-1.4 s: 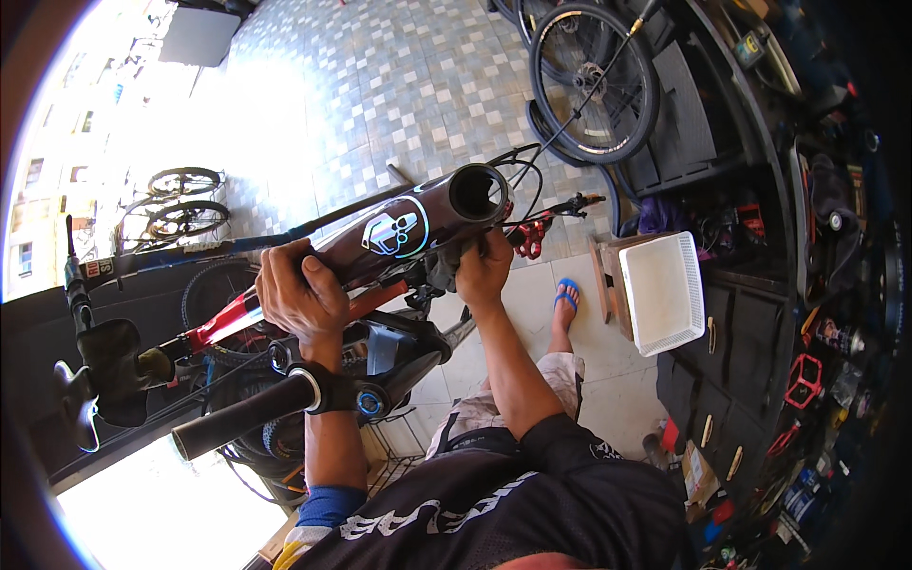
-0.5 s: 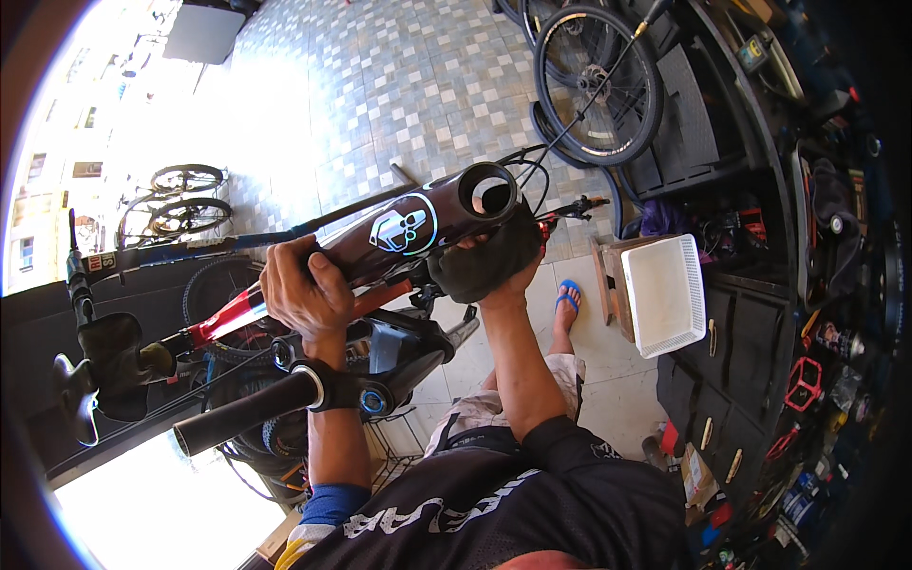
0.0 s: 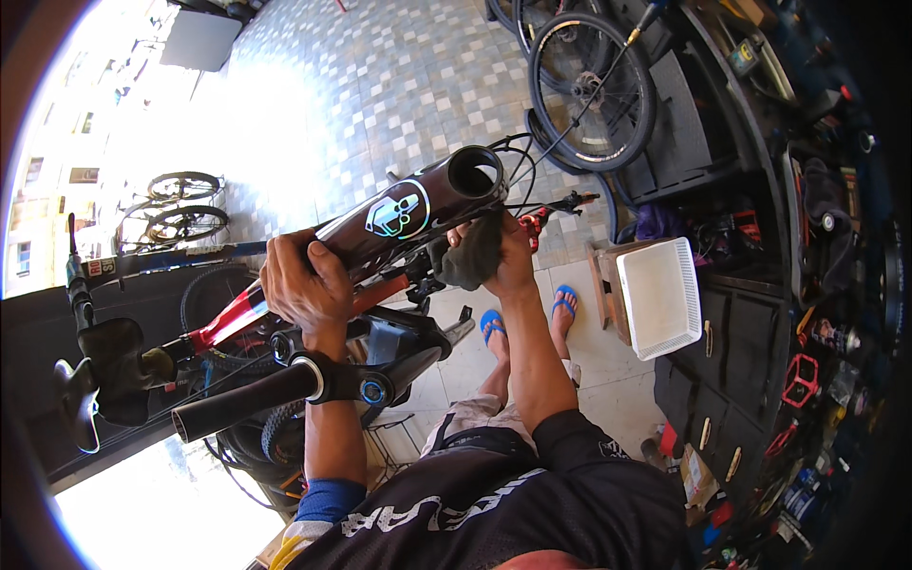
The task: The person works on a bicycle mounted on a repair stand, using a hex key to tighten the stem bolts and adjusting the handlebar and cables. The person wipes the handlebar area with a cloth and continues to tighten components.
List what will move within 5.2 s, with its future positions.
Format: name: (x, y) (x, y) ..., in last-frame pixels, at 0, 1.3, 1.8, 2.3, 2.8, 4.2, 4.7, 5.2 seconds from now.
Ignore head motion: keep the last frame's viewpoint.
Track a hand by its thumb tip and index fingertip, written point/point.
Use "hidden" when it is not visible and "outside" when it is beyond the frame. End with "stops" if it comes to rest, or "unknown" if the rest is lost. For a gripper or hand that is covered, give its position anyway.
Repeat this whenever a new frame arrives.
red and black bicycle frame: (349, 244) (348, 240) (349, 238) (350, 241) (346, 238) (332, 231) stops
dark olive rag: (472, 255) (474, 242) (476, 236) (472, 241) (453, 241) (838, 333) (805, 300) hidden
left hand: (316, 239)/(310, 238) (312, 235)/(308, 235) (312, 234)/(307, 234) (317, 239)/(310, 237) (314, 236)/(308, 236) (316, 211)/(304, 222) stops
right hand: (487, 226)/(472, 216) (508, 210)/(476, 213) (512, 188)/(486, 164) (504, 195)/(475, 180) (468, 206)/(465, 186) (862, 345)/(872, 341) (821, 300)/(834, 301) unknown

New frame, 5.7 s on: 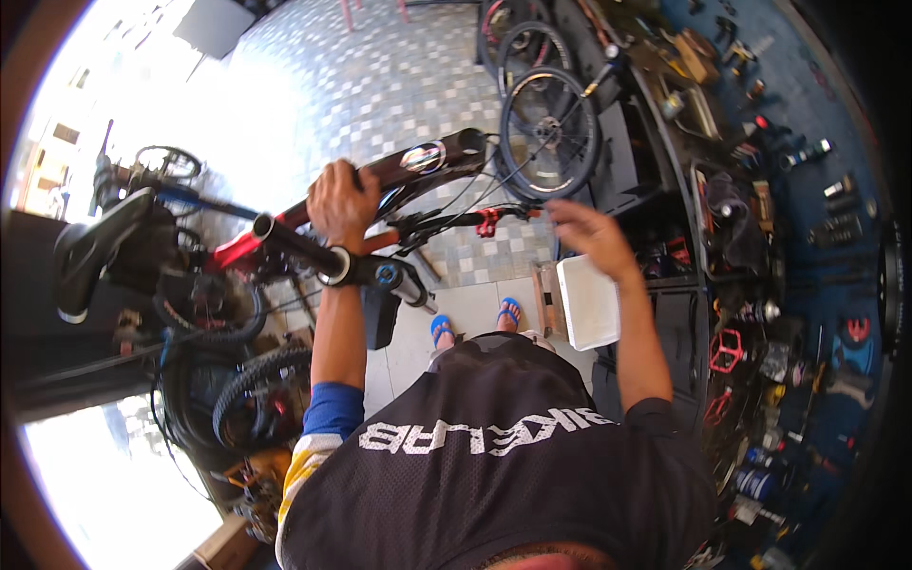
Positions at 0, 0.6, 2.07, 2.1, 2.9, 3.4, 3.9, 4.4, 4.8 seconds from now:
black suspension fork: (363, 269) (359, 291) (356, 353) (354, 352) (439, 280) (476, 226) (478, 209) (481, 199) (482, 200)
handlebar with red stem and tan grips: (486, 219) (486, 219) (497, 214) (499, 211) (580, 179) (584, 139) (553, 116) (490, 116) (486, 116)
left hand: (363, 167)/(350, 173) (366, 185)/(350, 163) (337, 336)/(375, 357) (337, 338)/(374, 357) (423, 256)/(449, 274) (459, 209)/(482, 214) (465, 183)/(482, 190) (464, 163)/(487, 169) (469, 161)/(491, 169)
right hand: (563, 236)/(554, 207) (370, 317)/(373, 295) (499, 203)/(498, 211) (498, 205)/(496, 212) (575, 216)/(589, 180) (593, 185)/(590, 129) (582, 167)/(562, 98) (529, 160)/(500, 88) (523, 157)/(496, 89)

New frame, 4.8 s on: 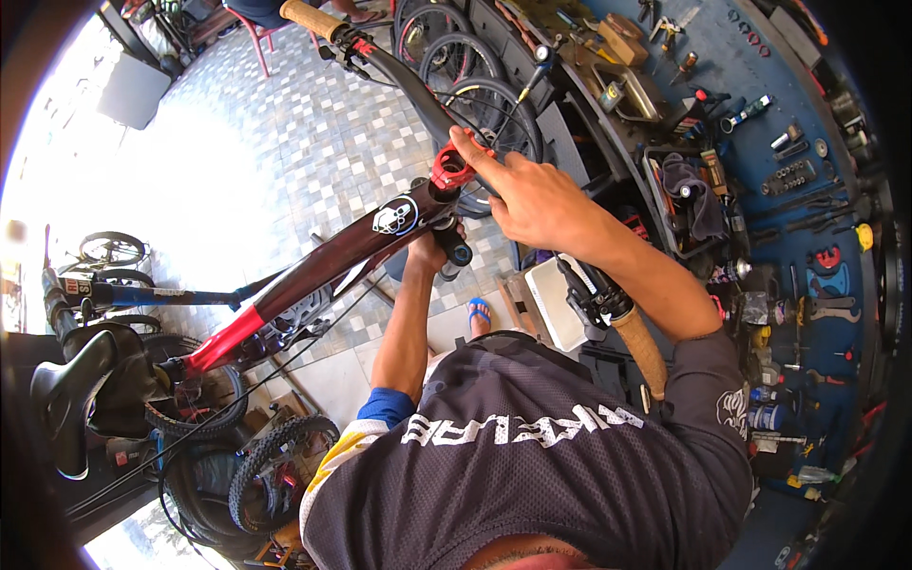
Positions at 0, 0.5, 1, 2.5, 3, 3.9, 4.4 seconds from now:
handlebar with red stem and tan grips: (456, 164) (452, 165) (446, 179) (366, 163) (367, 154) (358, 170) (365, 183)
left hand: (425, 200)/(449, 204) (431, 195)/(453, 195) (425, 198)/(447, 193) (407, 184)/(429, 179) (436, 176)/(455, 174) (396, 198)/(421, 188) (378, 210)/(405, 197)
right hand: (498, 198)/(459, 130) (494, 202)/(452, 133) (465, 225)/(467, 144) (678, 342)/(679, 337) (687, 362)/(687, 359) (713, 280)/(718, 269) (687, 201)/(693, 183)

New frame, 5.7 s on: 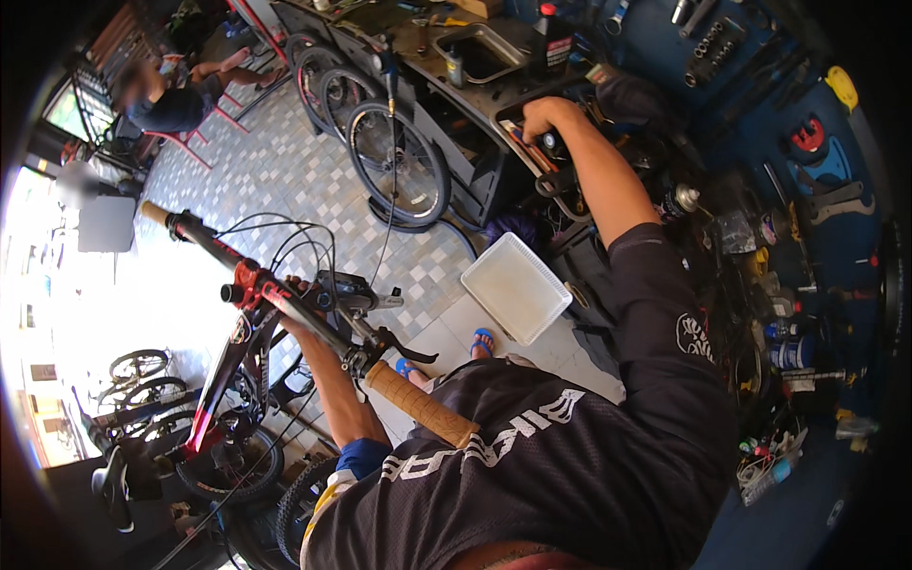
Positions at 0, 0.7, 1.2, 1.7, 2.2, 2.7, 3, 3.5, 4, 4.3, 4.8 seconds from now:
black suspension fork: (325, 295) (315, 314) (321, 325) hidden hidden hidden hidden hidden hidden hidden hidden
handlebar with red stem and tan grips: (251, 285) (246, 291) (234, 318) hidden hidden hidden hidden hidden hidden hidden hidden
blue T-handle hex key: (549, 140) (595, 240) (413, 418) (324, 365) (302, 367) (295, 366) (305, 359) (320, 347) (310, 351) (314, 350) (322, 345)
left hand: (268, 298)/(284, 279) (276, 278)/(291, 262) (305, 266)/(321, 260) unknown
right hand: (531, 146)/(535, 132) (579, 240)/(583, 215) (411, 426)/(415, 405) (312, 368)/(327, 349) (306, 369)/(297, 351) (311, 364)/(274, 349) (294, 363)/(319, 324) (310, 358)/(327, 325) (306, 363)/(318, 332) (310, 352)/(334, 317) (312, 349)/(334, 321)

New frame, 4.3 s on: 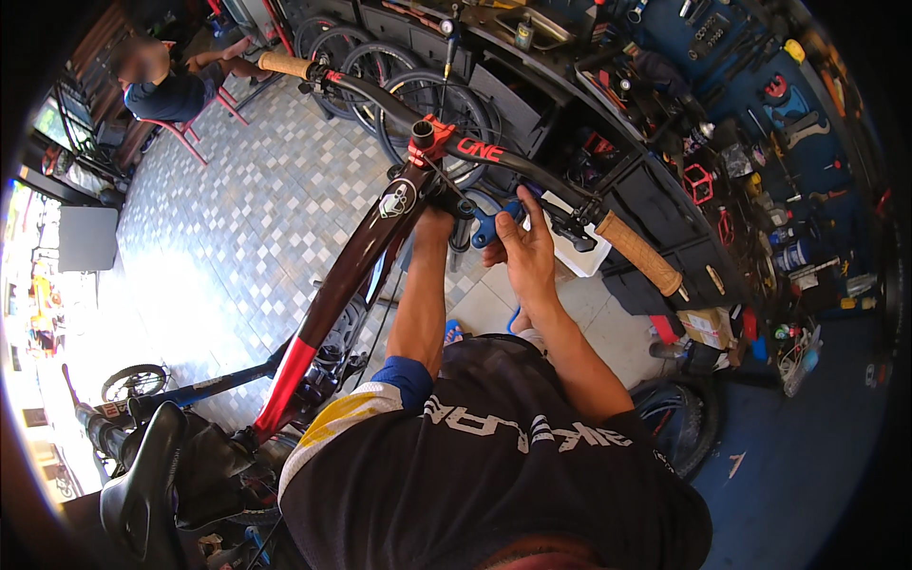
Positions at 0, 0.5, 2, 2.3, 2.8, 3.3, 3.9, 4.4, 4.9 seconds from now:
black suspension fork: hidden hidden hidden hidden hidden (442, 211) (434, 233) stops
blue T-handle hex key: (494, 224) (494, 225) (488, 227) (488, 218) (484, 231) (637, 250) (649, 88) hidden hidden
right hand: (504, 217)/(509, 193) (492, 224)/(495, 206) (458, 223)/(479, 237) (478, 200)/(497, 230) (457, 238)/(474, 253) (630, 258)/(633, 241) (646, 93)/(649, 81) (619, 163)/(621, 145) (467, 348)/(452, 343)

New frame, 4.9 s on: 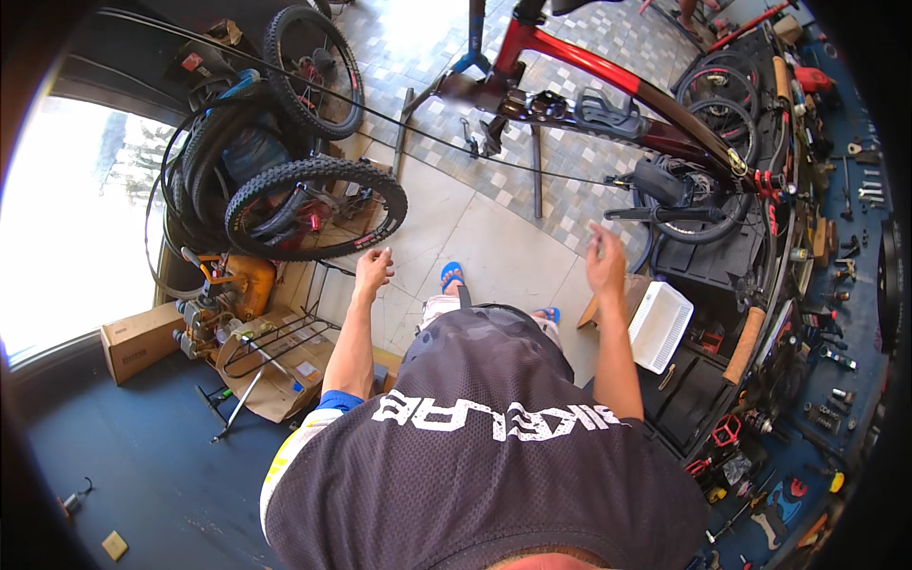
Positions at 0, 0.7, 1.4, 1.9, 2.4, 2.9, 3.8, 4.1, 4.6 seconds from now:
red and black bicycle frame: (627, 83) (635, 87) (613, 102) (598, 7) outside outside outside stops
black suspension fork: (684, 197) (684, 197) (704, 154) (668, 70) outside outside outside stops
handlebar with red stem and tan grips: (770, 185) (770, 185) (769, 150) (730, 24) outside outside outside stops
blue bike repair stand: (476, 28) (476, 28) outside outside outside outside outside stops
left hand: (391, 248)/(389, 256) (441, 107)/(421, 82) (484, 31)/(469, 26) outside outside outside (528, 79)/(508, 88) (610, 208)/(610, 220) (603, 251)/(597, 257)
right hand: (598, 240)/(598, 224) (705, 139)/(727, 132) (679, 131)/(687, 106) (652, 27)/(654, 7) outside outside outside outside (560, 115)/(530, 107)

